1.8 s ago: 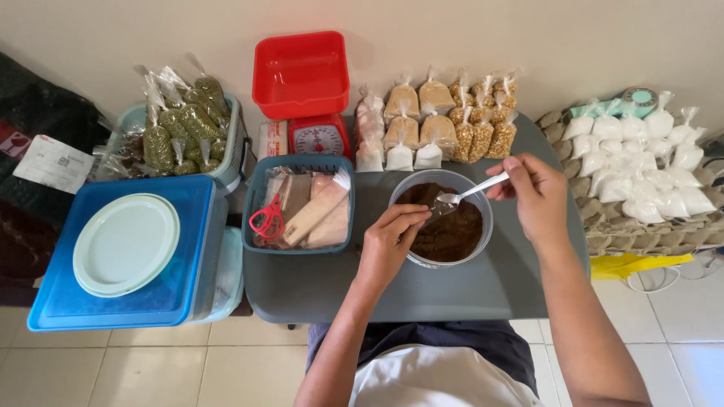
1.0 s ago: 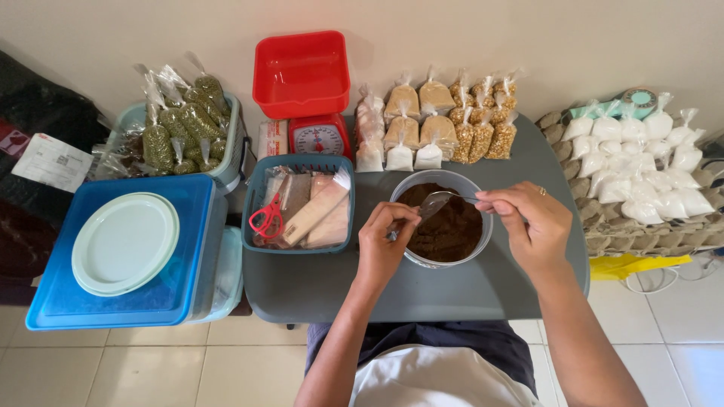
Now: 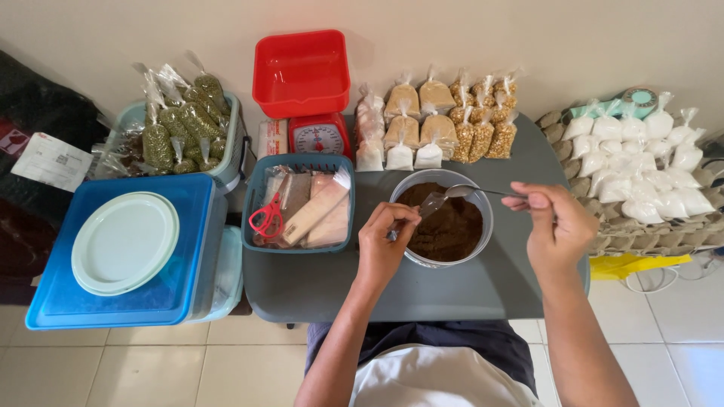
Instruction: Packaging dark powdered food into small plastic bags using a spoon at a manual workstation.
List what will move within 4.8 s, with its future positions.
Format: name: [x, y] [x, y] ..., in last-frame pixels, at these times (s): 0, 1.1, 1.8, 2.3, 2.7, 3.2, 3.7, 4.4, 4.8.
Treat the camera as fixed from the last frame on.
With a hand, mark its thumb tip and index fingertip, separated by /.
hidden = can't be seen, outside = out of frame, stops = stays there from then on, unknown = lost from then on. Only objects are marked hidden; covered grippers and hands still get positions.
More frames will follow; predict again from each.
metal spoon: [486, 191] [485, 189] [481, 192] [481, 193] [480, 194] [476, 211] [461, 219] [470, 211] [503, 194]
narrow clear plastic bag: [412, 217] [392, 207] [382, 204] [379, 206] [354, 198] [418, 213] [412, 212] [414, 214] [419, 218]
left hand: [415, 220]/[418, 220] [389, 205]/[403, 201] [376, 200]/[390, 192] [374, 198]/[381, 185] [354, 186]/[360, 176] [419, 215]/[432, 204] [412, 220]/[416, 217] [411, 219]/[421, 214] [415, 221]/[425, 220]
right hand: [538, 191]/[520, 188] [534, 178]/[512, 182] [527, 180]/[505, 183] [525, 182]/[502, 186] [524, 183]/[502, 186] [493, 193]/[485, 202] [473, 200]/[466, 211] [502, 190]/[485, 195] [550, 174]/[529, 179]

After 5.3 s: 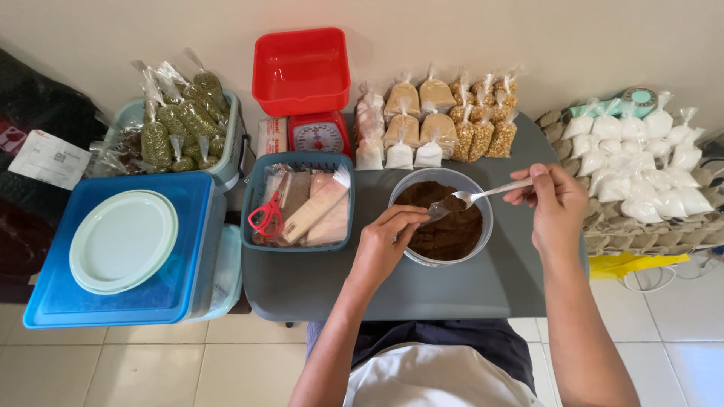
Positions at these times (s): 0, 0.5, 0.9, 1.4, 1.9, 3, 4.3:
metal spoon: [489, 192] [479, 195] [463, 203] [463, 198] [485, 185] [459, 215] [483, 187]
narrow clear plastic bag: [422, 219] [424, 219] [421, 219] [416, 219] [411, 215] [409, 213] [420, 219]
right hand: [536, 166]/[515, 176] [519, 167]/[499, 178] [485, 185]/[472, 193] [498, 195]/[483, 196] [528, 169]/[507, 176] [478, 195]/[467, 205] [529, 157]/[508, 167]

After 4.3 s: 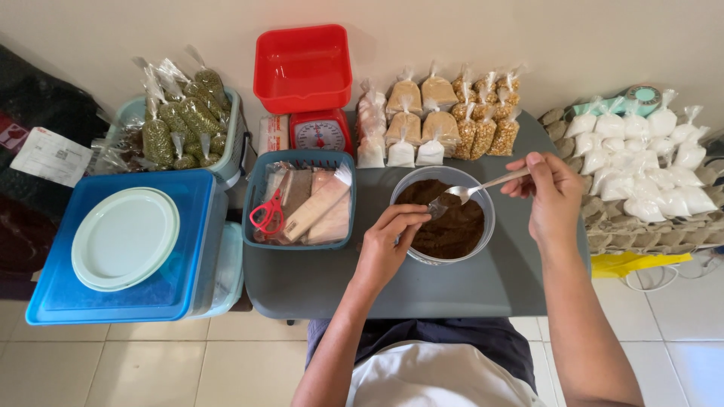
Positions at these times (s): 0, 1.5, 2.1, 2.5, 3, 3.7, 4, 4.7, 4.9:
metal spoon: [485, 185] [457, 196] [455, 188] [452, 190] [454, 197] [460, 181] [484, 170] [466, 208] [464, 210]
narrow clear plastic bag: [422, 217] [408, 218] [402, 212] [404, 213] [408, 215] [407, 200] [406, 200] [395, 202] [398, 204]
left hand: [420, 222]/[431, 217] [416, 219]/[413, 209] [412, 205]/[412, 200] [419, 209]/[412, 201] [418, 209]/[415, 204] [411, 196]/[413, 194] [408, 198]/[409, 197] [395, 191]/[395, 190] [399, 193]/[399, 192]
right hand: [532, 155]/[511, 165] [481, 178]/[470, 188] [481, 186]/[467, 189] [468, 187]/[463, 193] [467, 184]/[465, 196] [493, 186]/[483, 184] [548, 178]/[527, 173] [492, 190]/[478, 194] [484, 190]/[483, 191]

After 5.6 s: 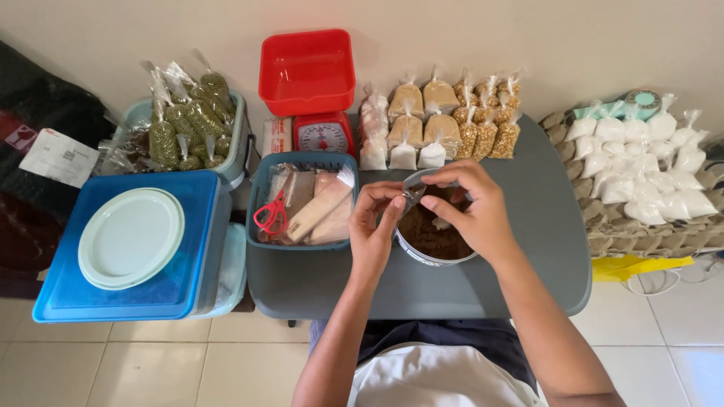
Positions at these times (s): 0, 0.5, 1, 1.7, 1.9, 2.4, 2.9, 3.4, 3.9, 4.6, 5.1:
narrow clear plastic bag: [407, 201] [398, 202] [398, 205] [397, 205] [393, 207] [384, 199] [378, 184] [394, 166] [388, 166] [395, 163] [423, 157]
left hand: [402, 198]/[401, 196] [390, 192]/[389, 191] [389, 194]/[389, 193] [393, 216]/[387, 199] [395, 221]/[389, 213] [386, 208]/[381, 204] [384, 192]/[376, 193] [401, 165]/[392, 169] [392, 162]/[384, 169] [401, 154]/[390, 164] [429, 142]/[418, 151]
right hand: [423, 198]/[426, 179] [411, 182]/[413, 177] [411, 184]/[414, 181] [415, 181]/[416, 180] [410, 181]/[411, 179] [440, 183]/[445, 177] [441, 226]/[449, 195] [417, 244]/[418, 222] [455, 219]/[441, 211] [460, 215]/[454, 209] [448, 222]/[450, 211]

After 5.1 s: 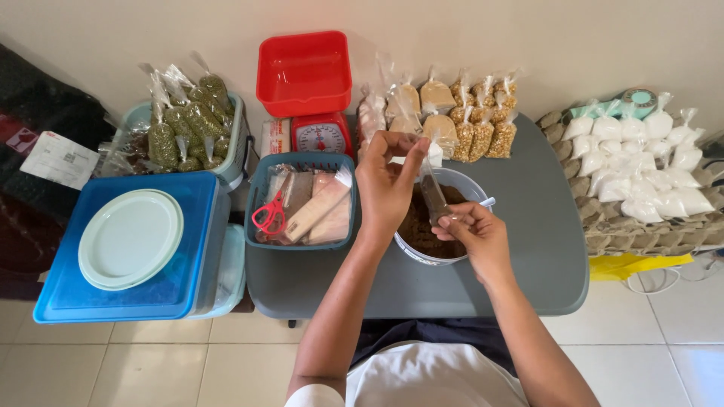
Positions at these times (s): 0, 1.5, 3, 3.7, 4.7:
narrow clear plastic bag: [419, 156] [448, 157] [365, 191] [398, 179] [382, 193]
left hand: [422, 141]/[412, 150] [458, 156]/[440, 162] [371, 194]/[368, 189] [392, 186]/[392, 178] [386, 205]/[387, 199]
right hand: [444, 220]/[446, 209] [434, 221]/[436, 196] [448, 219]/[451, 200] [383, 240]/[384, 214] [421, 222]/[429, 177]

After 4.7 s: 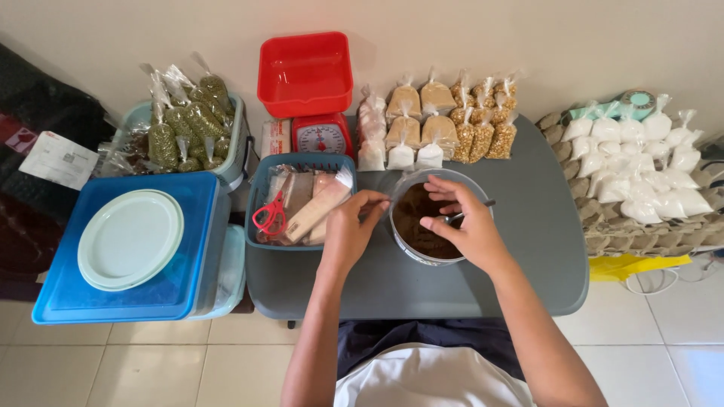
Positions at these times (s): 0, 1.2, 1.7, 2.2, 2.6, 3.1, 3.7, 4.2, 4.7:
metal spoon: [463, 214] [463, 214] [461, 215] [460, 211] [466, 203] [471, 215] [473, 210] [498, 186] [486, 189]
narrow clear plastic bag: [384, 194] [407, 202] [363, 210] [408, 212] [405, 213] [406, 216] [412, 220] [419, 225] [420, 226]
left hand: [387, 206]/[388, 200] [410, 200]/[409, 193] [360, 188]/[358, 182] [406, 208]/[406, 203] [400, 214]/[401, 208] [401, 217]/[402, 211] [406, 222]/[407, 215] [414, 224]/[416, 218] [417, 224]/[419, 218]
right hand: [422, 223]/[431, 179] [492, 187]/[503, 171] [480, 195]/[480, 191] [468, 202]/[463, 199] [475, 199]/[471, 197] [462, 209]/[459, 211] [506, 192]/[489, 197] [547, 159]/[525, 167] [527, 157]/[508, 171]

